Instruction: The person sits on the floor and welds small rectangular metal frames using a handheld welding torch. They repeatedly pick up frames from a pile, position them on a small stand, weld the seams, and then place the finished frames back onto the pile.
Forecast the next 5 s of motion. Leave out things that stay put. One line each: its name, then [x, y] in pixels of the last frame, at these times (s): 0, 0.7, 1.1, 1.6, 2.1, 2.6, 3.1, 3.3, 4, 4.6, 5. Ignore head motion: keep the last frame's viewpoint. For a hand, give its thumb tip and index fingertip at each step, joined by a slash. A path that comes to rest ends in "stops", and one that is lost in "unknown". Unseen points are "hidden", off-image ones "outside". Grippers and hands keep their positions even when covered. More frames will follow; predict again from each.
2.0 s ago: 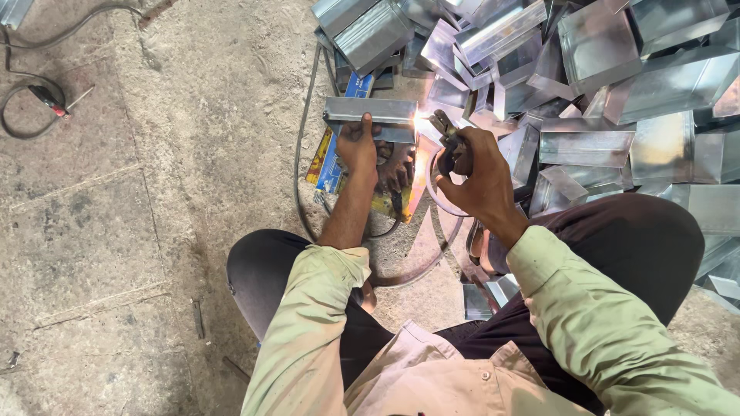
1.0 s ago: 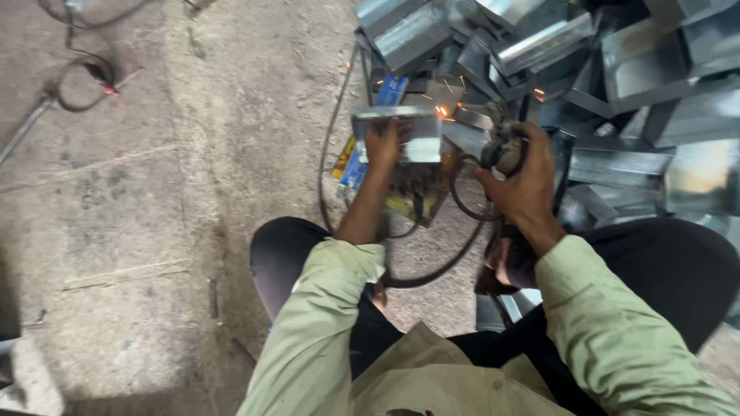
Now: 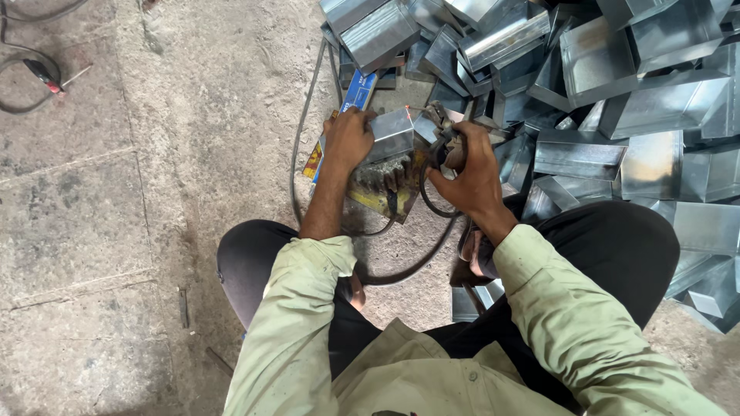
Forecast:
rectangular sheet metal frame: [384, 134] [378, 126] [386, 136] [386, 136] [385, 137] [385, 137] [386, 135] [387, 134] [353, 99] [360, 120] [361, 120]
left hand: [365, 130]/[373, 116] [375, 151]/[356, 102] [368, 151]/[367, 120] [365, 153]/[366, 119] [362, 149]/[366, 117] [364, 154]/[366, 117] [366, 146]/[367, 116] [365, 148]/[364, 114] [368, 111]/[349, 99] [360, 118]/[363, 125] [360, 120]/[364, 124]
right hand: [430, 168]/[455, 125] [426, 165]/[453, 119] [427, 167]/[452, 122] [429, 168]/[451, 124] [431, 162]/[453, 127] [428, 168]/[451, 125] [434, 163]/[449, 128] [428, 167]/[448, 126] [434, 161]/[467, 121] [428, 173]/[447, 134] [426, 174]/[444, 135]

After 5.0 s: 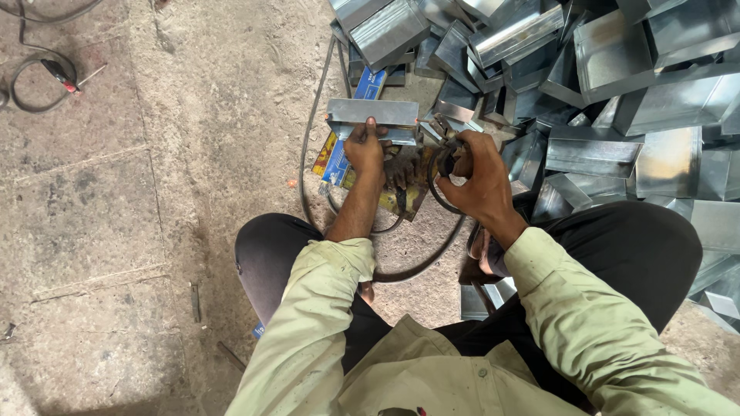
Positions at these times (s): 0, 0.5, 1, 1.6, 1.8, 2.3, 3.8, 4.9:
welding electrode holder: [456, 151] [451, 146] [514, 116] [521, 120] [526, 120] [532, 140] [608, 145] [615, 170]
rectangular sheet metal frame: [373, 119] [369, 121] [372, 119] [370, 138] [365, 141] outside hidden hidden
pair of sheet metal frames: [379, 23] [379, 23] [379, 23] [379, 23] [379, 23] [379, 23] [455, 14] [494, 80]
pair of sheet metal frames: hidden hidden hidden hidden hidden hidden [371, 17] [382, 38]
left hand: [372, 119]/[376, 123] [369, 121]/[375, 125] [371, 118]/[370, 120] [366, 119]/[364, 122] [359, 116]/[358, 118] outside [464, 97]/[422, 44] [387, 89]/[387, 27]
right hand: [440, 173]/[459, 134] [440, 165]/[456, 139] [491, 132]/[535, 96] [509, 126]/[542, 106] [515, 125]/[546, 107] [567, 119]/[531, 119] [654, 137]/[595, 127] [666, 163]/[596, 168]

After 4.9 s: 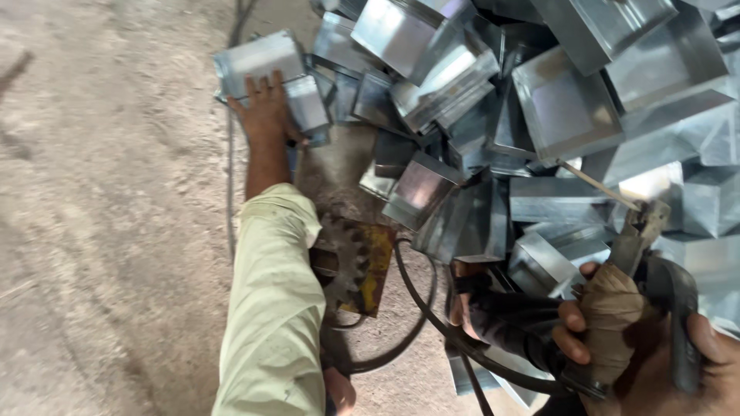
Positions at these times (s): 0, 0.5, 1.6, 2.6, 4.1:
welding electrode holder: [619, 295] [640, 302] [651, 317] [600, 325] [620, 286]
pair of sheet metal frames: [272, 83] [334, 68] [446, 223] hidden hidden
pair of sheet metal frames: hidden [230, 58] [288, 93] [449, 186] [433, 234]
pair of sheet metal frames: hidden hidden hidden [258, 155] [330, 101]
left hand: [299, 144]/[274, 69] [370, 135]/[330, 45] [329, 142]/[282, 80] [478, 255]/[448, 195] [363, 178]/[331, 102]
right hand: [699, 309]/[587, 272] outside/[627, 263] [690, 327]/[609, 295] [669, 340]/[575, 285] [685, 305]/[614, 255]

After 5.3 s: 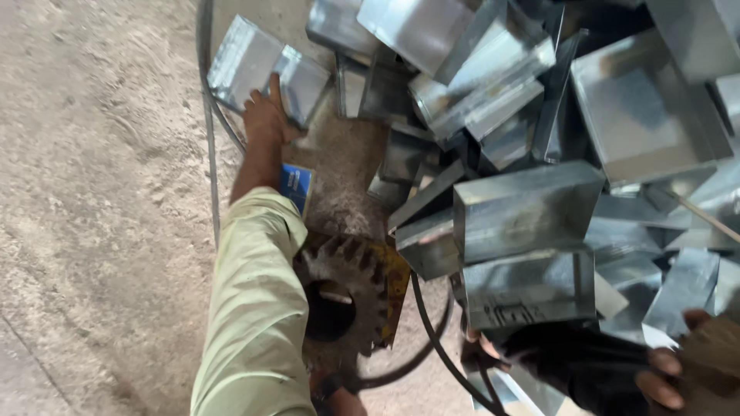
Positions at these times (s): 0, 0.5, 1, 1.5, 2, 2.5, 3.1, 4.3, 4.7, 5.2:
welding electrode holder: [711, 364] [653, 357] outside outside [459, 349] [415, 349] [419, 354] hidden [436, 351] [432, 374]
rectangular sheet metal frame: [245, 64] [280, 98] [522, 198] [589, 275] stops
rectangular sheet metal frame: [299, 88] [342, 120] [512, 254] [483, 331] [306, 327] [287, 377] [287, 377] hidden [306, 366] [260, 262]
left hand: [305, 138]/[269, 71] [342, 181]/[293, 114] [461, 269]/[480, 239] [394, 302]/[397, 279] [243, 303]/[236, 282] [170, 328]/[154, 305] outside outside [310, 325]/[235, 294] [266, 253]/[245, 247]
right hand: [737, 342]/[691, 316] [735, 392]/[632, 313] outside outside [433, 382]/[476, 316] [403, 372]/[428, 328] [397, 374]/[424, 332] [403, 368]/[428, 344] [408, 372]/[452, 342] [409, 397]/[446, 363]

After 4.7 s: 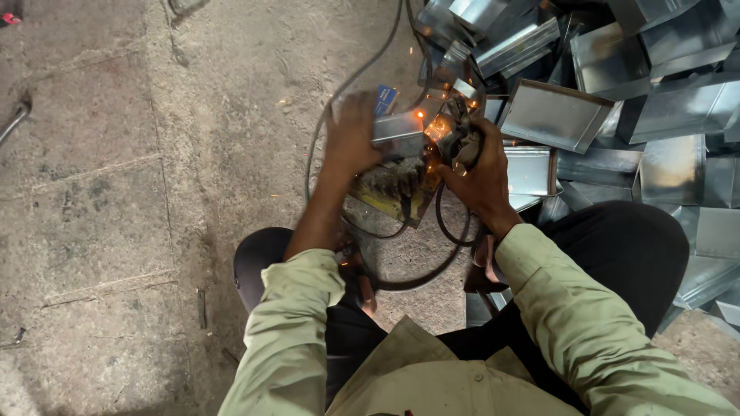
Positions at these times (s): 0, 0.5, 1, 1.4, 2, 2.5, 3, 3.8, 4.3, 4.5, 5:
welding electrode holder: [462, 139] [458, 139] [449, 151] [450, 147] [450, 145] [463, 141] [469, 136] [456, 141] [453, 148] [451, 145] [453, 137]
rectangular sheet metal frame: [390, 135] [364, 125] [374, 121] [373, 122] [372, 122] [375, 125] [381, 147] [393, 150] [391, 137] [391, 137] [381, 138]
left hand: [388, 145]/[369, 93] [364, 130]/[351, 127] [373, 124]/[366, 128] [376, 124]/[374, 135] [376, 124]/[377, 136] [375, 125]/[373, 133] [388, 137]/[383, 137] [376, 141]/[384, 125] [370, 132]/[377, 108] [369, 115]/[372, 94] [309, 96]/[309, 80]
right hand: [440, 166]/[474, 119] [438, 168]/[469, 120] [435, 174]/[455, 127] [435, 173]/[455, 127] [436, 164]/[451, 130] [438, 162]/[472, 118] [446, 164]/[481, 118] [436, 162]/[466, 118] [436, 173]/[458, 124] stops

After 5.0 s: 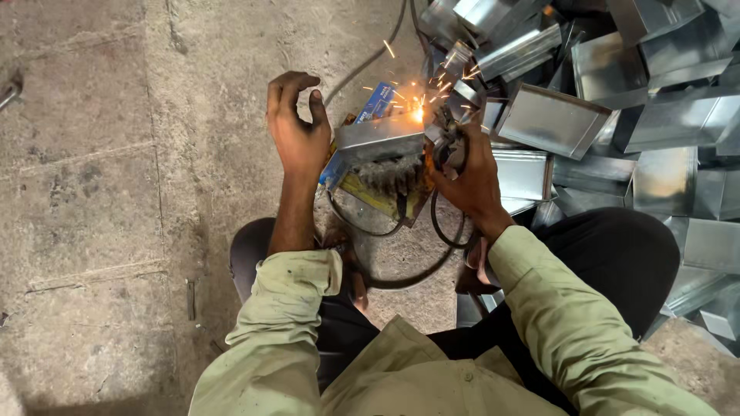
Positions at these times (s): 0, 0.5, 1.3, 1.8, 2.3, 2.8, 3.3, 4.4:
welding electrode holder: [451, 146] [449, 156] [448, 153] [489, 144] [486, 140] [446, 164] [449, 162] [468, 145]
rectangular sheet metal frame: [380, 139] [380, 139] [380, 139] [380, 139] [394, 134] [377, 132] [378, 127] [380, 123]
left hand: [312, 97]/[313, 82] [311, 99]/[313, 85] [314, 98]/[316, 86] [302, 98]/[297, 80] [390, 154]/[382, 117] [373, 126]/[366, 128] [372, 125]/[371, 130] [373, 119]/[374, 121]
right hand: [437, 166]/[457, 131] [434, 176]/[456, 131] [431, 177]/[453, 136] [485, 143]/[508, 122] [477, 146]/[497, 131] [431, 186]/[457, 143] [434, 185]/[456, 140] [455, 161]/[484, 126]

